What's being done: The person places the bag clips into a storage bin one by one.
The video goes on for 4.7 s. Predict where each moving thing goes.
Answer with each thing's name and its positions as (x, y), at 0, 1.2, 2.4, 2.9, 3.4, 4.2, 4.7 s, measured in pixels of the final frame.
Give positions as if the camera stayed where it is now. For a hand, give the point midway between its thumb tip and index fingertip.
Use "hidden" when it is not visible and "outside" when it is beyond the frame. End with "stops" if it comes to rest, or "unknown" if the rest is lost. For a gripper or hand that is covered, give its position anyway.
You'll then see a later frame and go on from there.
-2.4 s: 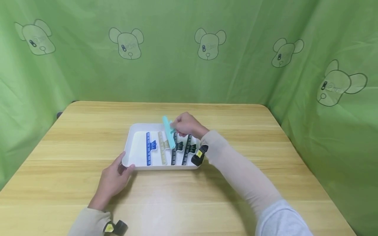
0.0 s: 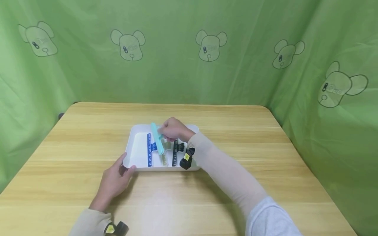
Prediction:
mint green bag clip: (158, 138) (155, 141) (147, 146) (144, 146) (141, 148) stops
right hand: (171, 134) (168, 137) (162, 143) (162, 143) (159, 144) (158, 145) (163, 141)

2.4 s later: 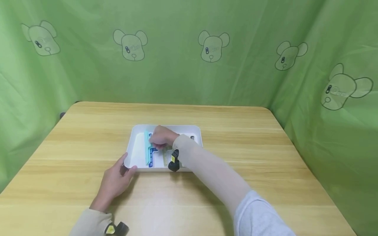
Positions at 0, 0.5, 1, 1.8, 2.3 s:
mint green bag clip: (148, 147) (145, 146) (142, 148) stops

